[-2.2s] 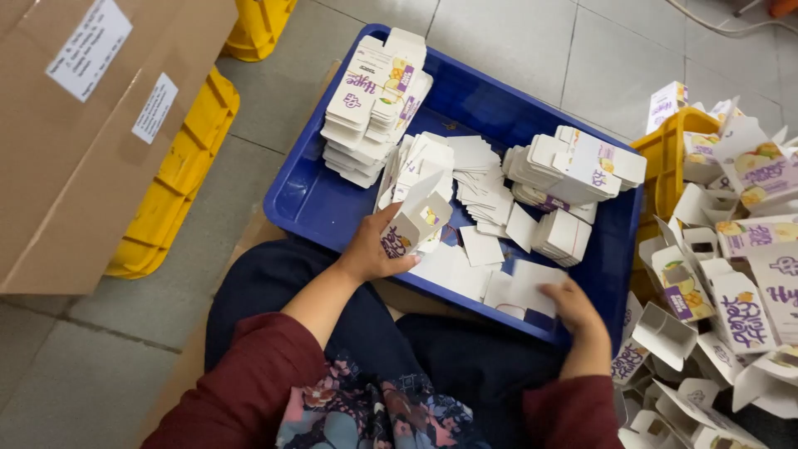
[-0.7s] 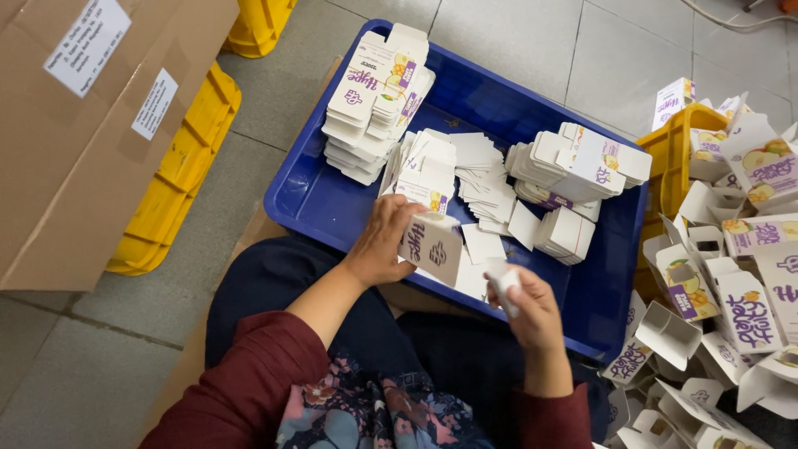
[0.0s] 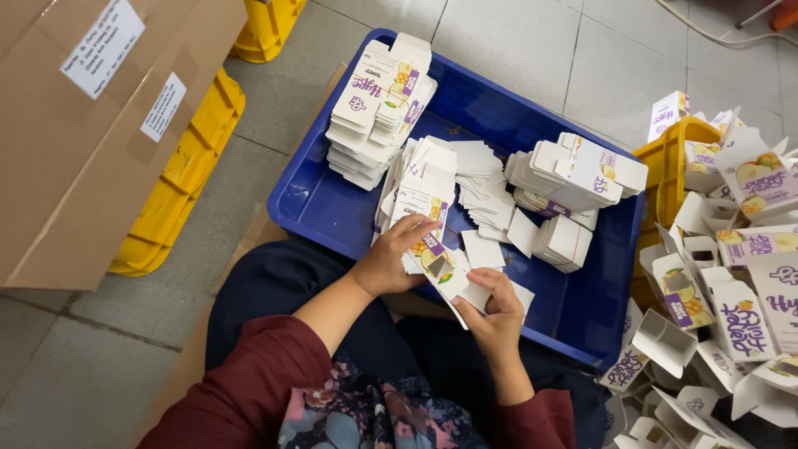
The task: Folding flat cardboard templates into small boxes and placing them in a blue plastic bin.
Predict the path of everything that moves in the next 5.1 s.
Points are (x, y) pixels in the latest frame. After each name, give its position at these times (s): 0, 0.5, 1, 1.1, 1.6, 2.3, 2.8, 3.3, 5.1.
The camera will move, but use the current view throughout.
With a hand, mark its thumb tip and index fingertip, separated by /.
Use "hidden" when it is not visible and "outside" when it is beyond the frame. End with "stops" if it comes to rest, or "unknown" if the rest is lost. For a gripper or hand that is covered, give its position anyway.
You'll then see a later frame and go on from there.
white and purple fruit-print carton: (441, 268) (449, 276) (447, 281) (447, 282) (443, 283) (447, 278) (446, 283) (450, 283) hidden
left hand: (435, 278)/(440, 224) (429, 267)/(444, 239) (439, 273)/(448, 243) (438, 275)/(449, 247) (440, 279)/(447, 245) (434, 278)/(448, 239) (441, 275)/(446, 243) (445, 270)/(449, 245) (385, 223)/(407, 205)
right hand: (450, 299)/(466, 276) (462, 300)/(485, 268) (457, 306)/(476, 287) (454, 305)/(473, 290) (452, 307)/(471, 292) (466, 307)/(477, 292) (447, 299)/(471, 294) (473, 292)/(491, 294) unknown

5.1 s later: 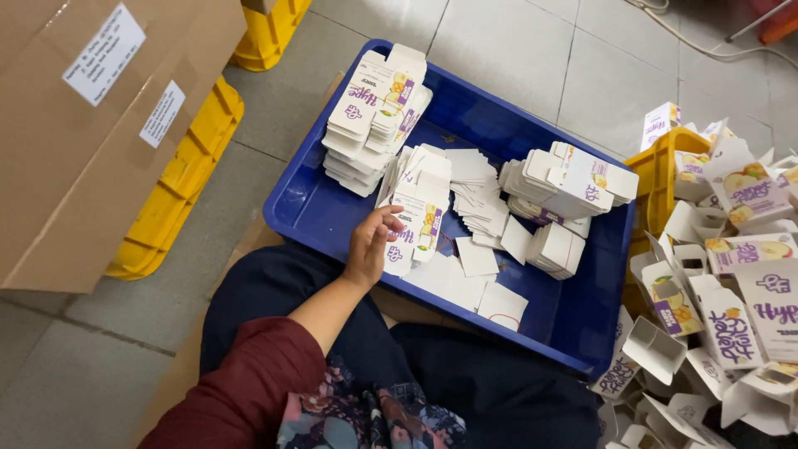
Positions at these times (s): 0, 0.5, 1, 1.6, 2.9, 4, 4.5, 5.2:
white and purple fruit-print carton: (416, 222) (416, 222) (416, 222) (414, 213) (462, 235) (474, 229) (457, 231) (456, 243)
left hand: (380, 227)/(402, 209) (389, 231)/(408, 218) (381, 224)/(401, 210) (380, 221)/(404, 213) (430, 234)/(430, 210) (459, 254)/(468, 210) (460, 248)/(453, 224) (458, 274)/(456, 232)

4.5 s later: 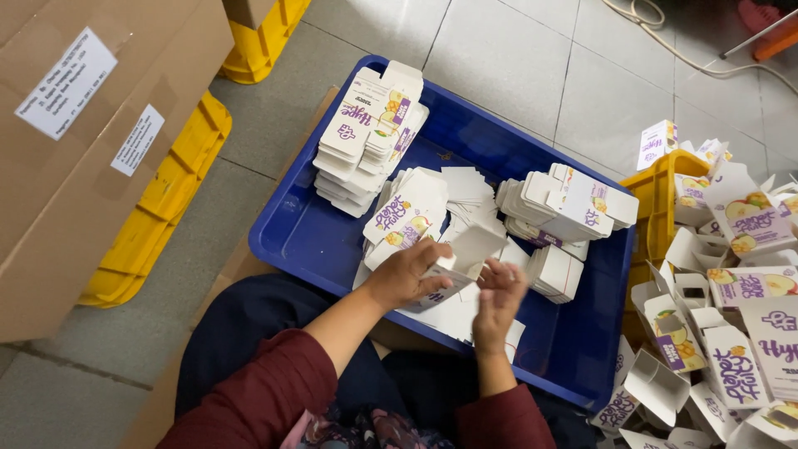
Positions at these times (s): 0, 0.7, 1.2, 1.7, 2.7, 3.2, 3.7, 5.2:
white and purple fruit-print carton: (451, 267) (449, 277) (445, 276) (439, 277) (440, 277) (444, 276) (434, 259) (433, 247)
left hand: (454, 286)/(447, 259) (451, 309)/(450, 266) (453, 308)/(453, 254) (444, 305)/(449, 244) (439, 302)/(445, 247) (444, 304)/(444, 247) (437, 240)/(402, 218) (423, 268)/(428, 217)
right hand: (486, 294)/(511, 261) (468, 289)/(475, 281) (448, 290)/(455, 285) (433, 295)/(438, 280) (436, 293)/(437, 282) (433, 302)/(437, 276) (437, 295)/(455, 272) (495, 303)/(497, 283)

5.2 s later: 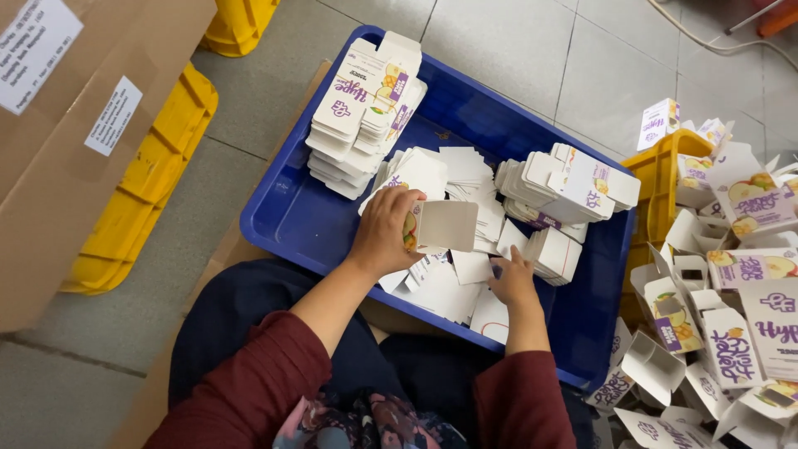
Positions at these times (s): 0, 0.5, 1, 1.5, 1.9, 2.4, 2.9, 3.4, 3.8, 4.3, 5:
white and purple fruit-print carton: (431, 227) (431, 226) (425, 237) (422, 234) (419, 242) (420, 239) (437, 260) (433, 266) (432, 247) (433, 249) (426, 254)
small white cardboard insert: (511, 239) (527, 238) (512, 234) (488, 225) (487, 233) (487, 233) hidden hidden hidden hidden hidden
small white cardboard insert: (471, 266) (471, 266) (471, 266) (471, 266) (464, 262) (478, 268) (482, 258) (489, 256) (480, 244) (472, 243) (487, 238)
left hand: (421, 249)/(426, 196) (424, 248)/(425, 196) (435, 251)/(430, 233) (434, 237)/(432, 225) (439, 243)/(426, 233) (441, 238)/(427, 222) (437, 269)/(442, 253) (438, 275)/(442, 262) (438, 248)/(439, 245) (444, 249)/(439, 245) (448, 263)/(430, 250)
right hand: (491, 282)/(493, 262) (516, 259)/(528, 246) (522, 248)/(536, 234) (497, 243)/(508, 229) (463, 276)/(492, 258) (489, 285)/(493, 273) (481, 265)/(488, 243) (485, 262)/(500, 241) (452, 277)/(498, 226) (476, 281)/(518, 234) (508, 298)/(510, 292)

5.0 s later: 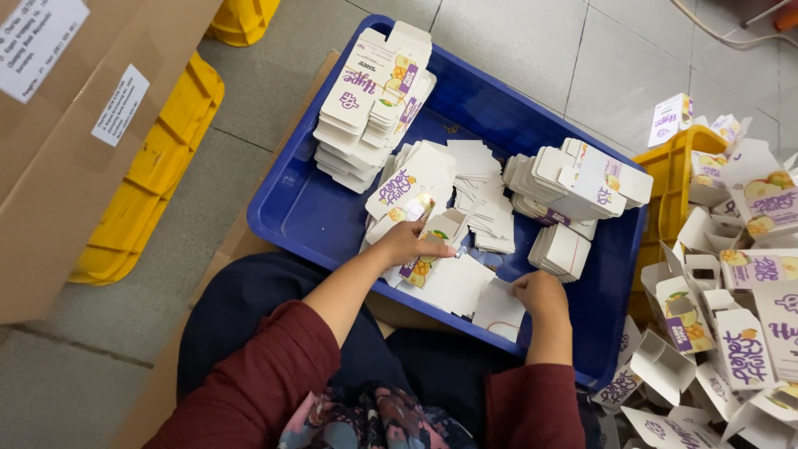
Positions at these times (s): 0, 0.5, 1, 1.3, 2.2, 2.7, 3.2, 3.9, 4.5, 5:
white and purple fruit-print carton: (433, 247) (447, 259) (447, 245) (455, 240) (458, 251) stops
small white cardboard insert: (500, 306) (504, 255) (492, 253) (551, 254) (503, 267) hidden hidden hidden hidden hidden
left hand: (455, 257)/(437, 243) (443, 265)/(449, 253) (451, 278)/(451, 235) (430, 251)/(447, 201) (449, 257)/(446, 219) (450, 250)/(450, 223) (452, 249)/(451, 225) (454, 240)/(454, 218) (448, 229)/(449, 217) (448, 231)/(450, 219)
right hand: (513, 293)/(516, 287) (499, 252)/(499, 245) (479, 265)/(493, 236) (553, 275)/(560, 245) (489, 292)/(497, 253) (484, 291)/(493, 254) (475, 278)/(490, 256) (474, 271)/(490, 260) (483, 274)/(500, 262) (469, 274)/(488, 271)

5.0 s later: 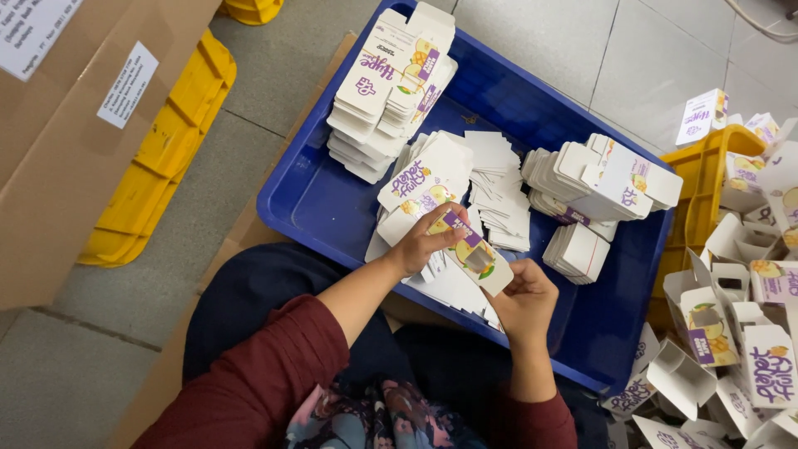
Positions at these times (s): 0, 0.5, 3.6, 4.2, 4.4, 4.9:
white and purple fruit-print carton: (423, 185) (423, 185) (468, 244) (486, 262) (482, 271) (506, 249)
left hand: (462, 230)/(465, 218) (469, 244)/(468, 224) (431, 259)/(431, 239) (440, 283)/(443, 256) (459, 311)/(467, 264) (482, 313)/(483, 267)
right hand: (482, 275)/(502, 272) (497, 266)/(505, 270) unknown

